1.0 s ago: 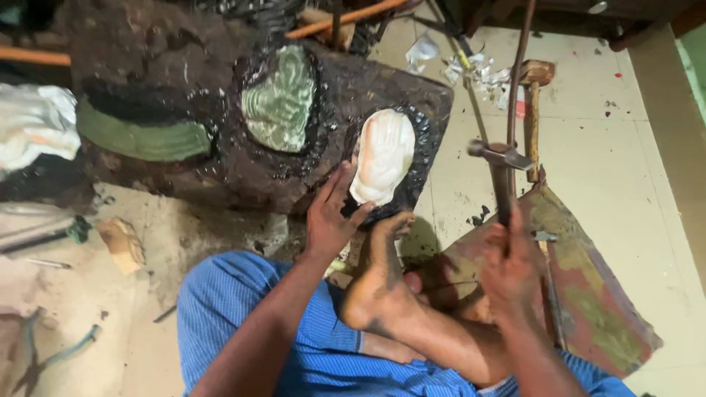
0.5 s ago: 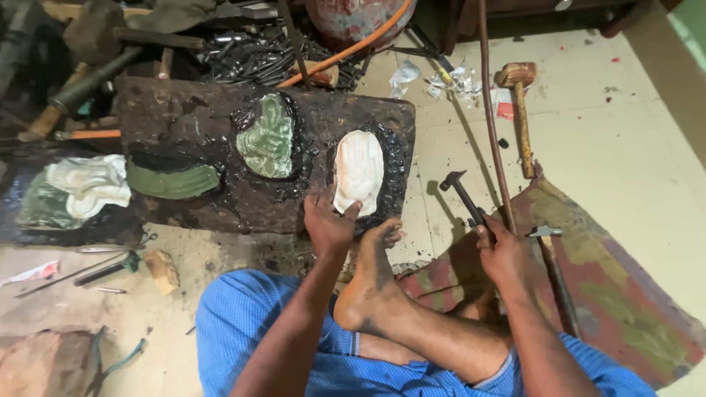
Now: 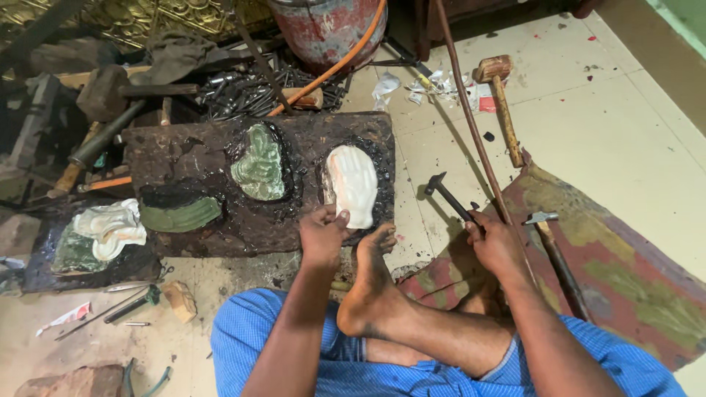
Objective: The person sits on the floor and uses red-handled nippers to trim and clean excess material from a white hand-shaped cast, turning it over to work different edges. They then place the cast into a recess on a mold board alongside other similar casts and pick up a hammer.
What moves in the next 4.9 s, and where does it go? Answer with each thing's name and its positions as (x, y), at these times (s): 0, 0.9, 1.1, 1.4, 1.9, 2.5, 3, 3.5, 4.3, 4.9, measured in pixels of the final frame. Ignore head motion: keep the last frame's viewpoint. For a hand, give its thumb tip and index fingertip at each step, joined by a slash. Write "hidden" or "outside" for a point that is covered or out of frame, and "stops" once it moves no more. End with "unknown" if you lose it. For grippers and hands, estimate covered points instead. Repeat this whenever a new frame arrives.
white hand-shaped cast: (352, 185) (362, 208) (395, 224) (425, 233) (436, 233) (417, 255) (418, 278) (413, 253) (374, 230) (333, 185)
small black-handled hammer: (459, 207) (460, 230) (468, 234) (568, 277) stops
left hand: (346, 212)/(344, 207) (345, 257)/(342, 247) (370, 270)/(370, 252) (417, 292)/(427, 270) (395, 274)/(390, 236) (393, 277)/(393, 251) (407, 289)/(394, 236) (355, 249)/(372, 242) (346, 258)/(351, 253) (316, 213)/(317, 210)
right hand: (469, 224)/(472, 211) (466, 237)/(472, 225) (453, 236)/(462, 204) (447, 255)/(447, 219) (452, 246)/(448, 220) (433, 255)/(424, 240) (449, 265)/(426, 229) (446, 247)/(435, 226) (450, 237)/(441, 230) (445, 243)/(438, 234)

